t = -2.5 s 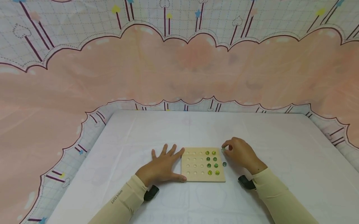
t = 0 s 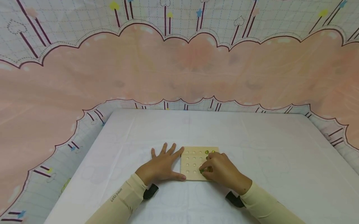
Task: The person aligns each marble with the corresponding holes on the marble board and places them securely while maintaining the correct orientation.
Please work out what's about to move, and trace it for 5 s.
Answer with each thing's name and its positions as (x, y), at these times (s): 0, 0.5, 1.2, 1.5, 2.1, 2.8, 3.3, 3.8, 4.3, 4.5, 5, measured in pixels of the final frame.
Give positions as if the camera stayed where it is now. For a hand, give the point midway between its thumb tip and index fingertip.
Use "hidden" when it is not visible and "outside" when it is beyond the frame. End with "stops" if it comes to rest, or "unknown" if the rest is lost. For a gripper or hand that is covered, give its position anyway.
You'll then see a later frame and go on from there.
blue-green glass marble: hidden hidden hidden hidden hidden (224, 163) (224, 164) (224, 164) (223, 159) (220, 159) (209, 160)
right hand: (198, 173) (198, 173) (200, 167) (206, 163) (217, 161) (220, 164) (220, 165) (220, 165) (219, 162) (216, 161) (206, 163)

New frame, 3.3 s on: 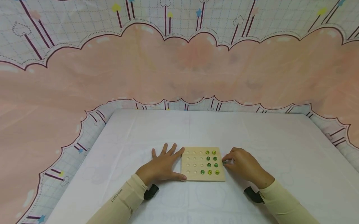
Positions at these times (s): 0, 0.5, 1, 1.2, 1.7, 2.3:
blue-green glass marble: (224, 163) (225, 163) (223, 158) (220, 158) (210, 159) hidden
right hand: (220, 164) (221, 164) (220, 161) (216, 160) (206, 162) unknown

